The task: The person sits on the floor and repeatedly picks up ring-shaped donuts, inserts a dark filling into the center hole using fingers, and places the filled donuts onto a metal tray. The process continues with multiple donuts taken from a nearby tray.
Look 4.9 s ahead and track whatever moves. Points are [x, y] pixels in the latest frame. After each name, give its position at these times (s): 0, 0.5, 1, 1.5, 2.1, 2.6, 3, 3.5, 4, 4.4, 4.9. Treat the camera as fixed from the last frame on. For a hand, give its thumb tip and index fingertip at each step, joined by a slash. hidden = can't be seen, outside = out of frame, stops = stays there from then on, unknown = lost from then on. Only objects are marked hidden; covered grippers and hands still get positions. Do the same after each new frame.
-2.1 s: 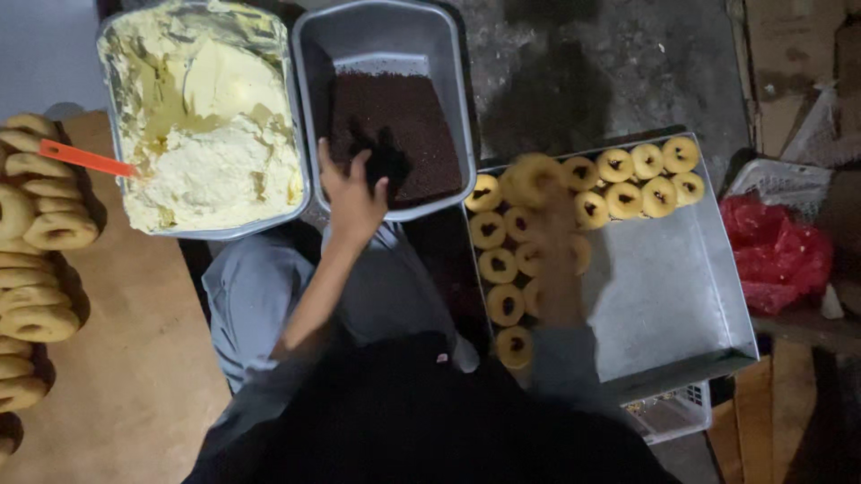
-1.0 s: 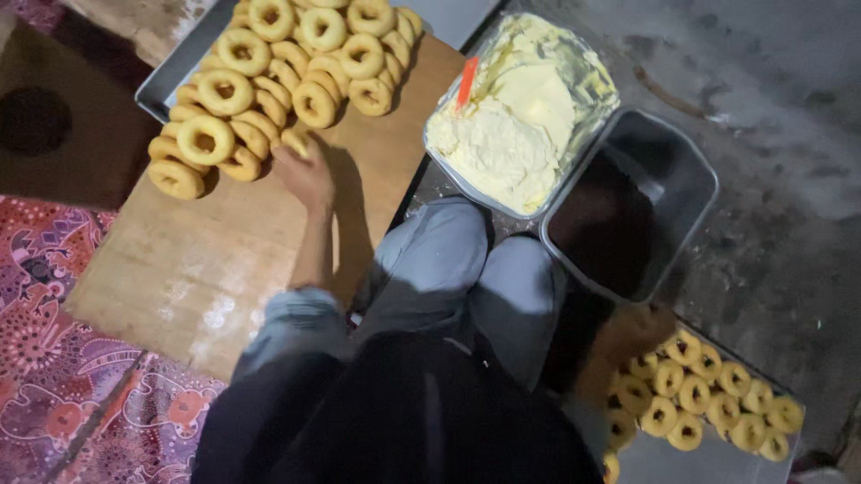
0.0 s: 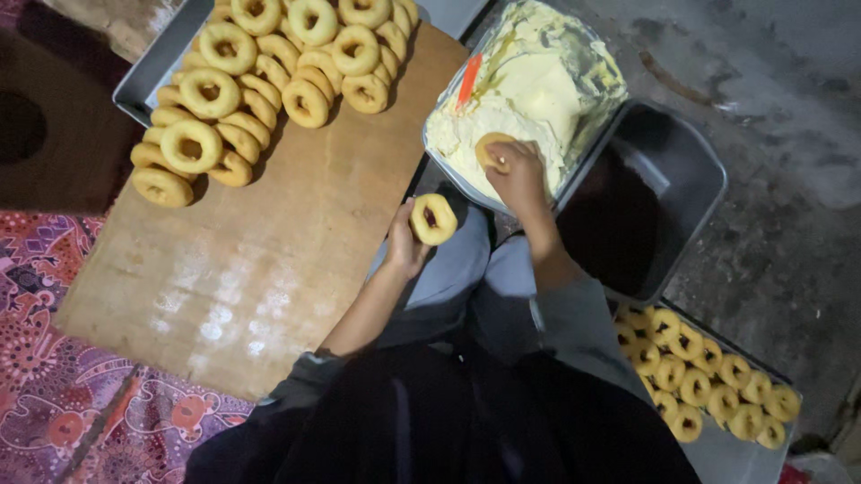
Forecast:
golden ring donut: [495, 152] [472, 185] [511, 216] [641, 257] [671, 297] [719, 445] hidden hidden hidden hidden [705, 444]
golden ring donut: [433, 219] [444, 213] [485, 217] [598, 236] [660, 296] hidden hidden hidden hidden hidden hidden
golden ring donut: hidden hidden hidden hidden hidden hidden [341, 46] [343, 9] [422, 171] [426, 241] [435, 202]
golden ring donut: hidden hidden hidden hidden hidden hidden hidden hidden [407, 150] [414, 176] [423, 209]
left hand: [408, 202]/[430, 204] [418, 197]/[442, 193] [468, 212]/[486, 208] [590, 240]/[595, 231] [622, 250]/[615, 227] [412, 229]/[407, 215] [337, 140]/[306, 125] [342, 22]/[321, 24] [410, 166]/[393, 156] [412, 213]/[407, 214] [410, 186]/[436, 184]
right hand: [482, 181]/[482, 159] [475, 201]/[470, 178] [535, 232]/[539, 214] [641, 273]/[652, 251] [673, 317]/[682, 306] [735, 440]/[727, 428] [753, 445]/[755, 453] [735, 359]/[739, 367] [534, 237]/[537, 216] [449, 250]/[451, 226] [458, 204]/[452, 190]

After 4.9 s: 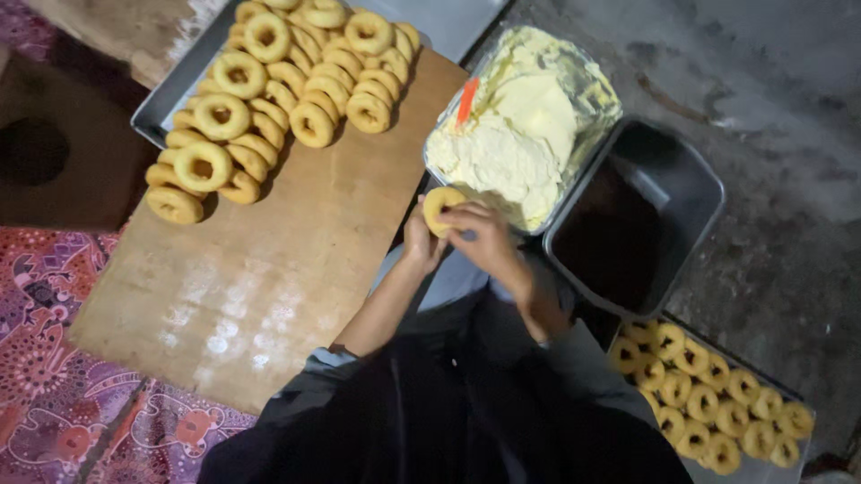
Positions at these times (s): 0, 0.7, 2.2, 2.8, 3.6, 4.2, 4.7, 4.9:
golden ring donut: [445, 210] [622, 256] [767, 464] [742, 469] stops
golden ring donut: [433, 219] [565, 243] hidden hidden hidden hidden hidden hidden
golden ring donut: [369, 113] [369, 113] hidden [370, 77] [433, 234] [484, 161] [551, 231] [590, 270]
golden ring donut: hidden hidden hidden hidden [422, 242] [433, 205] [518, 245] [577, 246]
left hand: [421, 197]/[445, 195] [557, 241]/[564, 238] [450, 237]/[448, 225] [379, 89]/[353, 77] [413, 213]/[426, 213] [411, 196]/[433, 192] [506, 234]/[521, 230] [570, 249]/[571, 242]
right hand: [467, 213]/[461, 199] [616, 258]/[621, 251] [768, 453]/[753, 456] [641, 275]/[650, 265] [440, 256]/[439, 228] [466, 192]/[466, 177] [562, 249]/[571, 235] [605, 273]/[608, 265]

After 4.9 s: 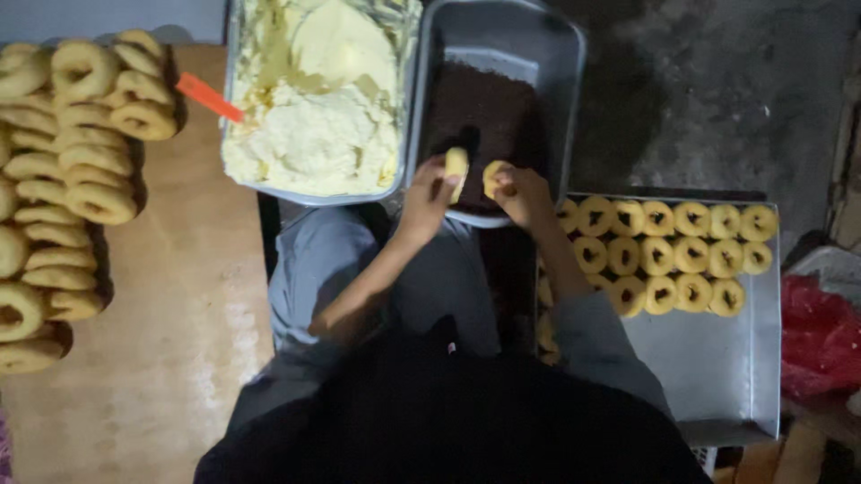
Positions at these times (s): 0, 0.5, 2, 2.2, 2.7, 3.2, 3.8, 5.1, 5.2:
golden ring donut: [498, 179] [470, 157] [728, 276] stops
golden ring donut: [455, 173] [472, 167] hidden hidden hidden hidden hidden hidden hidden
golden ring donut: [13, 312] [13, 312] [13, 312] [13, 312] outside [212, 255] [205, 190] [200, 258] [243, 232]
golden ring donut: outside outside outside outside outside [211, 227] [239, 230] [257, 233] [274, 225]
left hand: [449, 180]/[449, 171] [462, 160]/[477, 153] [202, 283]/[177, 286] [109, 304]/[49, 356] outside [222, 230]/[213, 213] [230, 207]/[254, 203] [255, 208]/[280, 189] [273, 212]/[295, 192]
right hand: [500, 183]/[500, 173] [497, 182]/[503, 161] [707, 216]/[728, 221] [568, 170]/[580, 162] [451, 172]/[457, 158] [340, 228]/[337, 205] [263, 187]/[250, 164] [292, 226]/[274, 208] [308, 215]/[295, 197]

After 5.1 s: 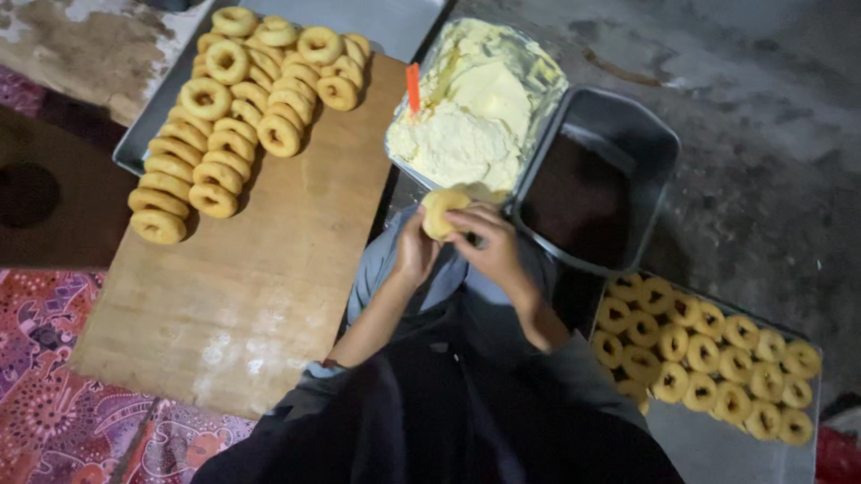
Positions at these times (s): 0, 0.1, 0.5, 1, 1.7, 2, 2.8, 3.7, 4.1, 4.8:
golden ring donut: [447, 212] [477, 205] [593, 223] [615, 227] [720, 388] [681, 412] hidden [664, 425] stops
golden ring donut: [433, 222] [448, 220] [527, 239] [572, 219] [702, 389] hidden hidden hidden hidden hidden
golden ring donut: [213, 200] [213, 200] [213, 200] [213, 200] [213, 200] [213, 200] [217, 187] [418, 238] [453, 160] [440, 179]
golden ring donut: [218, 177] [218, 177] [218, 177] [218, 177] [218, 177] [218, 177] [224, 170] [409, 255] [410, 219] [416, 212]
left hand: [418, 207]/[440, 200] [432, 215]/[451, 206] [520, 236]/[522, 241] [554, 209]/[565, 212] [505, 219]/[505, 199] [413, 238]/[409, 225] [240, 193]/[203, 188] [388, 237]/[413, 231] [380, 212]/[404, 204] [397, 214]/[414, 204]
right hand: [463, 225]/[460, 207] [476, 222]/[476, 204] [571, 235]/[574, 225] [604, 234]/[607, 232] [718, 392]/[721, 383] [695, 408]/[691, 406] [568, 245]/[579, 234] [421, 275]/[414, 250] [443, 186]/[441, 168] [431, 205]/[432, 186]

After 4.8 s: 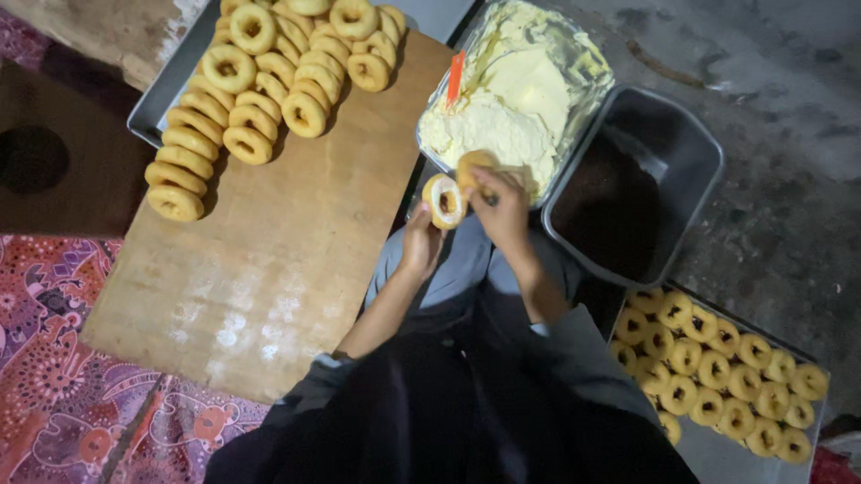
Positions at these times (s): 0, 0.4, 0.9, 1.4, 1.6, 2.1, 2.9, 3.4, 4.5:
golden ring donut: [476, 171] [455, 206] [466, 200] [641, 245] [643, 253] [621, 227] outside hidden hidden
golden ring donut: [444, 202] [433, 212] [441, 211] [607, 225] [604, 235] [602, 231] hidden hidden hidden
golden ring donut: [175, 203] [175, 203] [175, 203] [175, 203] [175, 203] [175, 203] [175, 203] [175, 203] [480, 243]
golden ring donut: [176, 177] [176, 177] [176, 177] [176, 177] [176, 177] [176, 177] [176, 177] [176, 177] [415, 256]
left hand: [426, 203]/[445, 194] [414, 212]/[433, 202] [426, 213]/[441, 203] [595, 240]/[592, 227] [605, 230]/[603, 222] [588, 219]/[605, 218] [466, 235]/[467, 221] [271, 238]/[232, 241] [417, 250]/[403, 244]
right hand: [466, 199]/[470, 179] [464, 229]/[465, 206] [484, 219]/[483, 200] [654, 256]/[657, 250] [664, 262]/[656, 254] [649, 240]/[678, 227] outside [725, 379]/[734, 362] [466, 268]/[472, 244]

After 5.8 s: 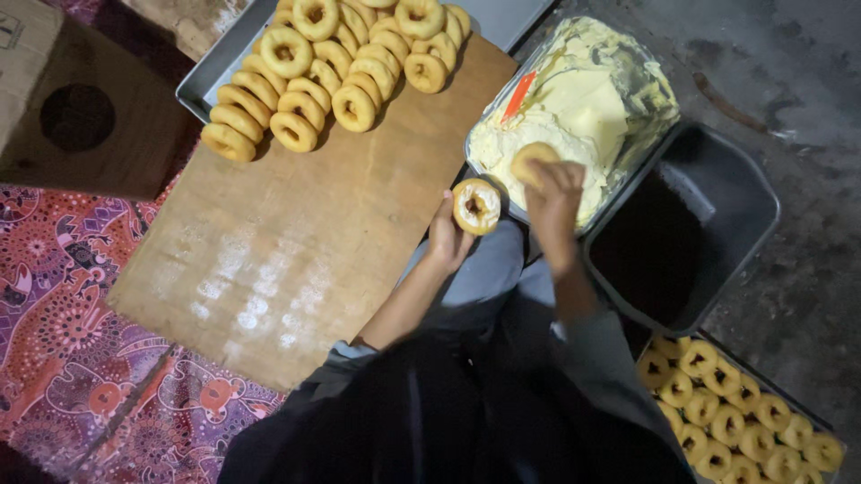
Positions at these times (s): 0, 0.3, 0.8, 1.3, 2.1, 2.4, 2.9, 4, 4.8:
golden ring donut: [535, 164] [481, 205] [540, 226] [508, 232] [661, 285] [691, 296] [662, 262] outside outside
golden ring donut: [476, 206] [466, 212] [484, 222] [489, 225] [631, 264] [653, 253] [648, 267] outside hidden
left hand: [447, 191]/[477, 186] [448, 193]/[478, 189] [457, 204]/[489, 202] [476, 217]/[501, 208] [618, 269]/[615, 261] [640, 254]/[641, 249] [634, 254]/[646, 259] [406, 224]/[401, 214] [408, 260]/[399, 213]
right hand: [518, 191]/[520, 169] [496, 215]/[498, 190] [523, 241]/[534, 219] [510, 263]/[528, 223] [664, 286]/[669, 282] [704, 298]/[692, 288] [701, 283]/[703, 268] outside outside

